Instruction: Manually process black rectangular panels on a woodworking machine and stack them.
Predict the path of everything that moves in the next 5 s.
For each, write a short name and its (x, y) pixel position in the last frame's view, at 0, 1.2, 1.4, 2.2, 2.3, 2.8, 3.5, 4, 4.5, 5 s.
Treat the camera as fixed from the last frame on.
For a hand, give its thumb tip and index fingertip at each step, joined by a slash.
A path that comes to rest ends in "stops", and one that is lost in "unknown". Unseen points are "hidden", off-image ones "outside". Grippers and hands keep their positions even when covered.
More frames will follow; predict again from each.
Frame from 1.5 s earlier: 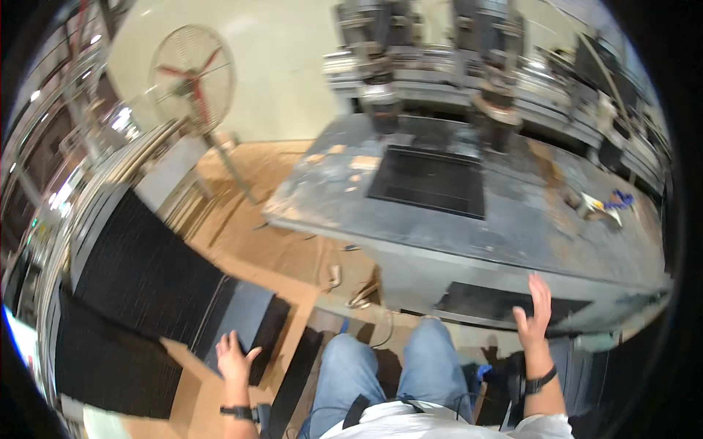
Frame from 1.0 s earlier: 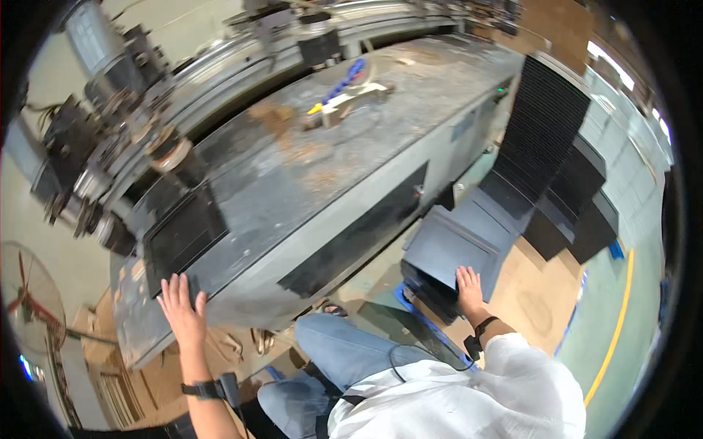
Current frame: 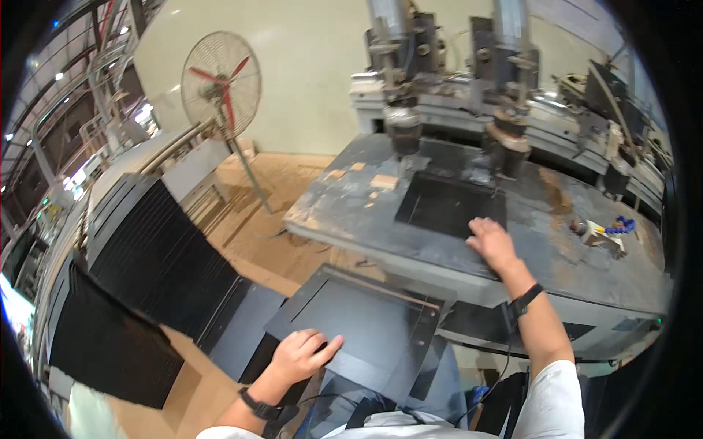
black rectangular panel: (360, 329) (249, 309) (249, 309) (249, 309) (249, 309) hidden hidden hidden hidden hidden
black rectangular panel: (453, 206) (451, 203) (446, 202) (276, 346) (246, 339) (241, 319) (241, 319) (241, 319) hidden hidden
black rectangular panel: hidden (542, 401) (584, 394) (447, 199) (445, 196) (443, 200) (438, 202) (371, 318) (232, 326) (238, 304)
black rectangular panel: hidden hidden hidden hidden hidden hidden (585, 382) (484, 230) (444, 197) (433, 201)
left hand: (325, 351)/(341, 339) (414, 254)/(417, 226) (445, 235)/(434, 207) (251, 378)/(256, 365) (231, 374)/(233, 358) (254, 354)/(234, 330) (453, 239)/(436, 208) (336, 345)/(353, 332) (232, 351)/(228, 332) (272, 326)/(259, 308)
right hand: (471, 243)/(474, 225) (523, 431)/(538, 417) (555, 436)/(570, 424) (461, 232)/(462, 215) (459, 230)/(461, 212) (520, 361)/(541, 340) (559, 433)/(574, 418) (506, 261)/(502, 242) (460, 233)/(461, 209) (508, 412)/(535, 404)

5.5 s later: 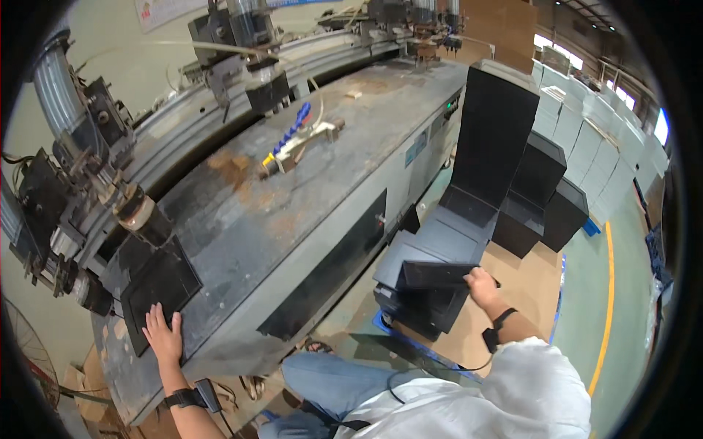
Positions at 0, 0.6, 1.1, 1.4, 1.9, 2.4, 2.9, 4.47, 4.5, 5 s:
black rectangular panel: (160, 292) (203, 403) outside outside outside outside outside hidden hidden hidden
black rectangular panel: (437, 275) (212, 285) (161, 279) (162, 293) (162, 293) (160, 293) (225, 424) hidden hidden outside
black rectangular panel: hidden hidden hidden hidden (415, 277) (424, 233) (186, 300) (157, 294) (157, 294) (218, 416)
black rectangular panel: hidden hidden hidden hidden hidden hidden hidden (419, 259) (430, 252) (199, 285)
left hand: (176, 317)/(157, 305) (228, 432)/(220, 421) outside outside (191, 412)/(168, 401) (185, 319)/(157, 309) outside (181, 322)/(159, 305) (184, 320)/(162, 303) outside/(232, 434)
right hand: (471, 285)/(466, 279) (245, 276)/(220, 277) (185, 299)/(175, 282) (213, 319)/(191, 306) (413, 318)/(423, 285) (462, 265)/(457, 251) (230, 282)/(210, 278) (439, 283)/(433, 267) (449, 272)/(444, 257) (213, 308)/(193, 300)

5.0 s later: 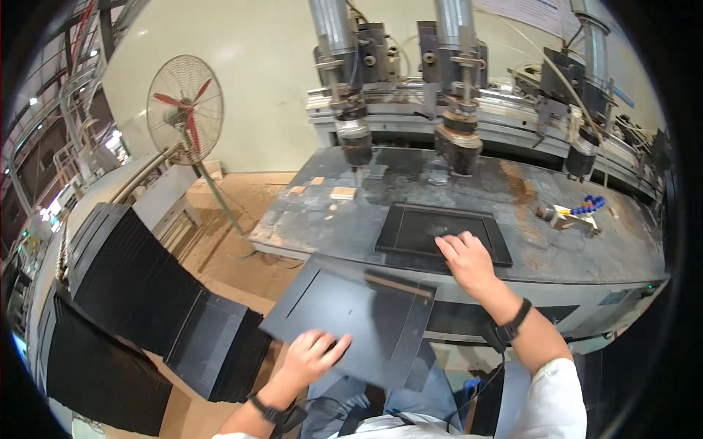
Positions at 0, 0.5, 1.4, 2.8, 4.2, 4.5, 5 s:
black rectangular panel: (351, 318) (208, 349) (226, 339) hidden hidden hidden hidden
black rectangular panel: (443, 234) (398, 201) (400, 203) (396, 208) hidden hidden hidden
left hand: (331, 352)/(347, 339) (211, 365)/(206, 342) (200, 396)/(216, 392) (241, 397)/(245, 407) (519, 348)/(505, 355) (589, 321)/(582, 326) (612, 330)/(602, 341)
right hand: (448, 259)/(442, 240) (408, 232)/(409, 219) (373, 229)/(367, 214) (337, 313)/(331, 320) (512, 422)/(503, 431) (591, 415)/(586, 420) (611, 401)/(606, 398)

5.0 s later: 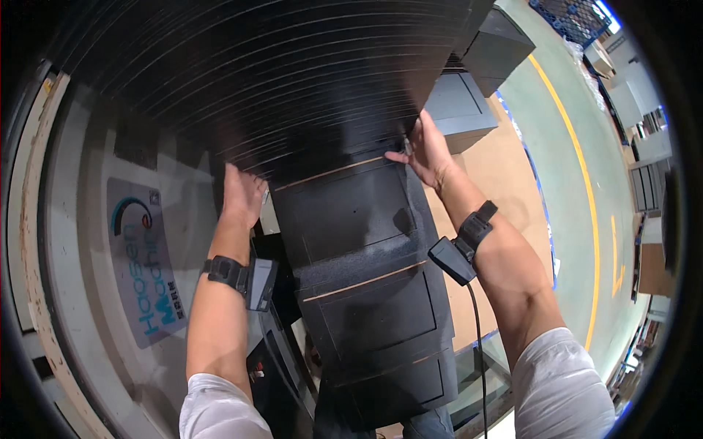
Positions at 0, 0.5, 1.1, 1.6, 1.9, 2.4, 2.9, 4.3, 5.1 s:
tall stack of black panels: (286, 71) (249, 36) (230, 63) (249, 164) (291, 239) (341, 328) (305, 351) stops
left hand: (229, 150)/(253, 153) (207, 151)/(239, 154) (217, 211)/(253, 218) (253, 304)/(266, 297) (299, 353)/(294, 339) (326, 378)/(333, 368) outside outside outside
right hand: (419, 103)/(393, 108) (392, 124)/(382, 137) (403, 162)/(383, 178) (423, 252)/(398, 255) (456, 294)/(435, 293) (480, 347)/(469, 346) (495, 286)/(482, 258) unknown

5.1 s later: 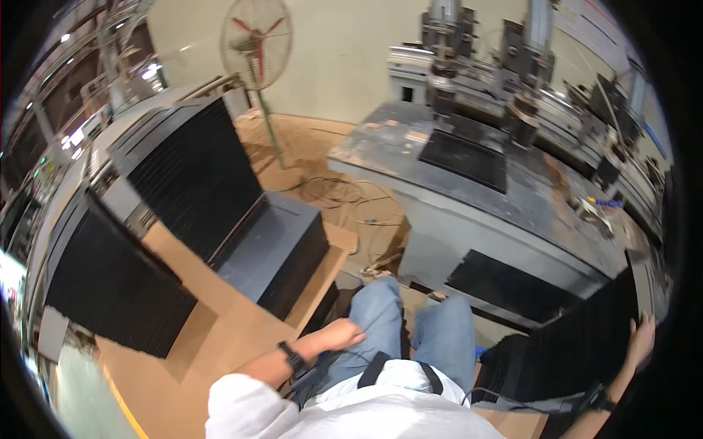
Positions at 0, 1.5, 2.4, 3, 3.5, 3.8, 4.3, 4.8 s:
black rectangular panel: (465, 160) (409, 230) (278, 228) (309, 198) (309, 198) (309, 198) hidden hidden
black rectangular panel: (643, 291) (467, 163) (467, 160) (467, 164) (449, 212) (371, 235) (261, 244) (266, 235)
black rectangular panel: hidden hidden hidden (623, 286) (495, 184) (467, 165) stops
left hand: (363, 341)/(352, 342) (364, 297)/(377, 281) (292, 263)/(275, 240) (474, 202)/(460, 176) (422, 244)/(438, 229) (341, 282)/(356, 265) (286, 277)/(272, 251) (330, 244)/(321, 215)
right hand: (633, 319)/(645, 313) (475, 196)/(480, 180) unknown

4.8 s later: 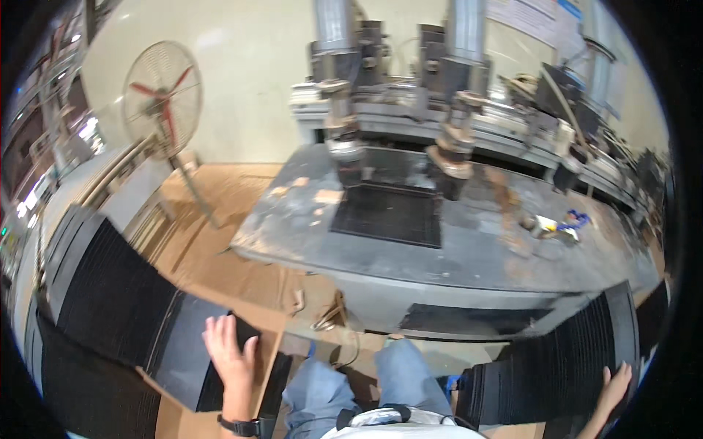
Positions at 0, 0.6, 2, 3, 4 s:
black rectangular panel: (389, 214) (378, 233) (183, 346) (183, 346) hidden
black rectangular panel: hidden (467, 260) (388, 213) (284, 352) (184, 346)
left hand: (253, 343)/(233, 321) (392, 280)/(381, 248) (247, 343)/(225, 319) (258, 388)/(264, 372) (254, 341)/(241, 320)

